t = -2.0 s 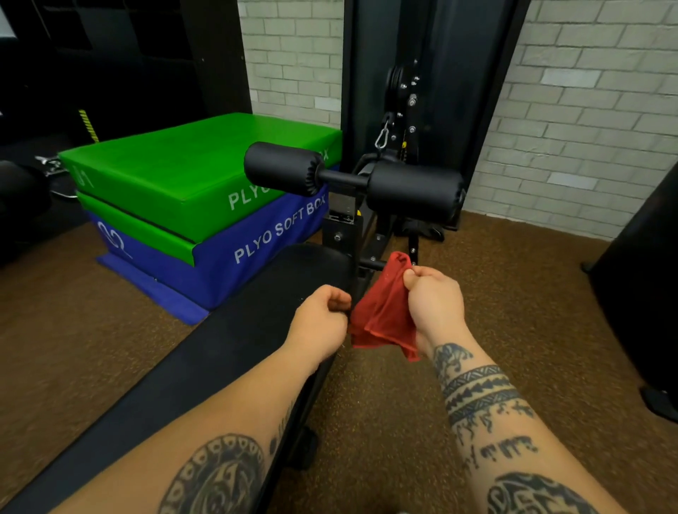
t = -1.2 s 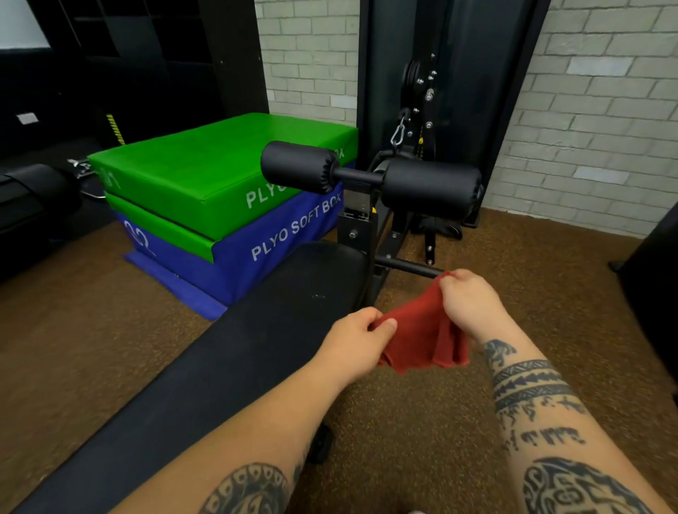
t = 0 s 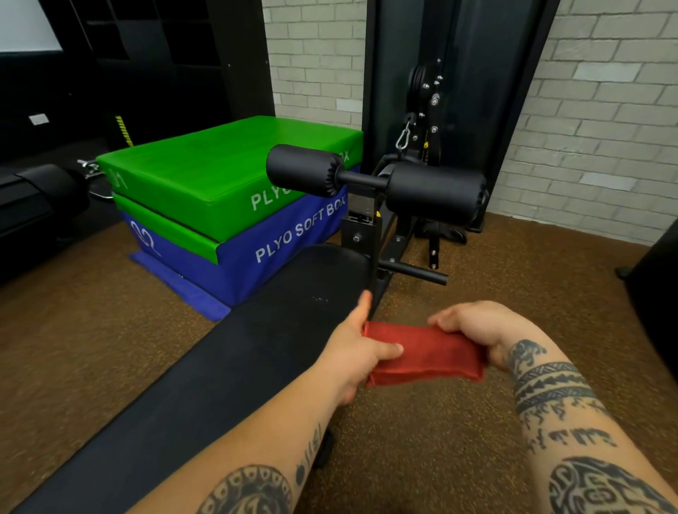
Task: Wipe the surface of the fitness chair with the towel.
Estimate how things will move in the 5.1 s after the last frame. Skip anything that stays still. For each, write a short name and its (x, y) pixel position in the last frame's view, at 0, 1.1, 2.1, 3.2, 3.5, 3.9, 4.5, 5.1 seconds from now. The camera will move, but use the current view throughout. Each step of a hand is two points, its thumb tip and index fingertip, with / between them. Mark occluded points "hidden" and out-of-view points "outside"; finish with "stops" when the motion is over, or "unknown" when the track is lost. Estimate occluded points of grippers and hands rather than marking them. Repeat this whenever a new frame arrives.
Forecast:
red towel: (424, 353) (361, 270) (349, 269) (340, 338) (335, 323) (349, 348) (323, 312) (247, 272)
left hand: (404, 353)/(370, 293) (296, 247)/(353, 271) (265, 323)/(262, 305) (265, 323)/(262, 304) (265, 323)/(262, 305) (250, 334)/(256, 317) (251, 323)/(249, 314) (228, 316)/(219, 291)
right hand: (440, 327)/(427, 323) (353, 275)/(358, 248) (354, 270)/(339, 262) (344, 334)/(324, 335) (346, 327)/(326, 319) (355, 345)/(340, 331) (327, 307)/(313, 295) (252, 277)/(255, 273)

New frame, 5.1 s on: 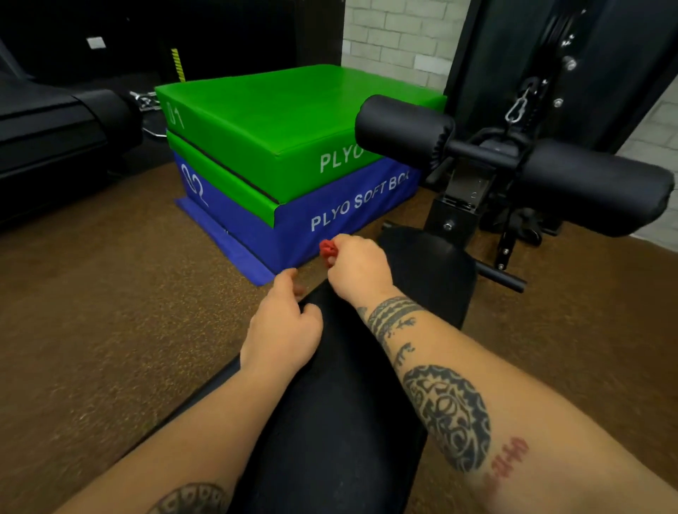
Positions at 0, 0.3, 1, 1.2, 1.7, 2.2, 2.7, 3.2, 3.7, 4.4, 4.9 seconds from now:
red towel: (328, 250) (308, 253) (374, 239) (404, 228) (387, 211) (414, 227) (452, 247) (441, 271) (318, 293) (337, 512) outside
left hand: (309, 304)/(296, 269) (286, 281)/(262, 251) (361, 288)/(360, 270) (360, 289)/(360, 270) (360, 291)/(353, 272) (356, 289)/(354, 274) (354, 289)/(355, 276) (300, 306)/(315, 292) (279, 302)/(284, 305) (231, 488)/(246, 465) (214, 486)/(231, 456)
right hand: (335, 257)/(337, 252) (311, 238)/(315, 238) (376, 226)/(379, 229) (409, 211)/(407, 213) (385, 224)/(387, 218) (425, 235)/(417, 228) (472, 263)/(449, 251) (449, 274)/(434, 266) (326, 301)/(315, 292) (335, 501)/(302, 481) outside

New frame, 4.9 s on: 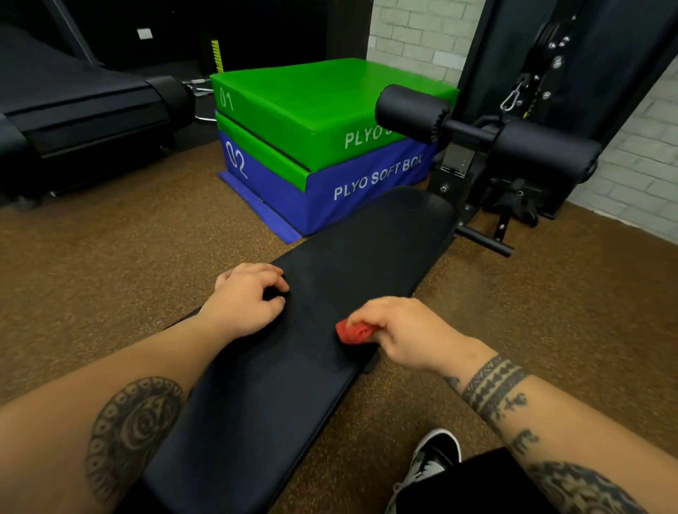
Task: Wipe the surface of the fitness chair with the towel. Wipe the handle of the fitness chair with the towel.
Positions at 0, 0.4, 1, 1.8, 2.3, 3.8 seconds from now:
red towel: (355, 332) (332, 324) (447, 199) (449, 273) (477, 269) (547, 127)
left hand: (283, 300)/(290, 291) (308, 282)/(325, 278) (392, 254)/(379, 223) (392, 254)/(385, 235) (469, 250)/(469, 245) (540, 130)/(540, 119)
right hand: (376, 335)/(345, 331) (340, 327)/(319, 327) (450, 195)/(449, 185) (446, 270)/(439, 261) (501, 227)/(478, 238) (551, 102)/(555, 100)

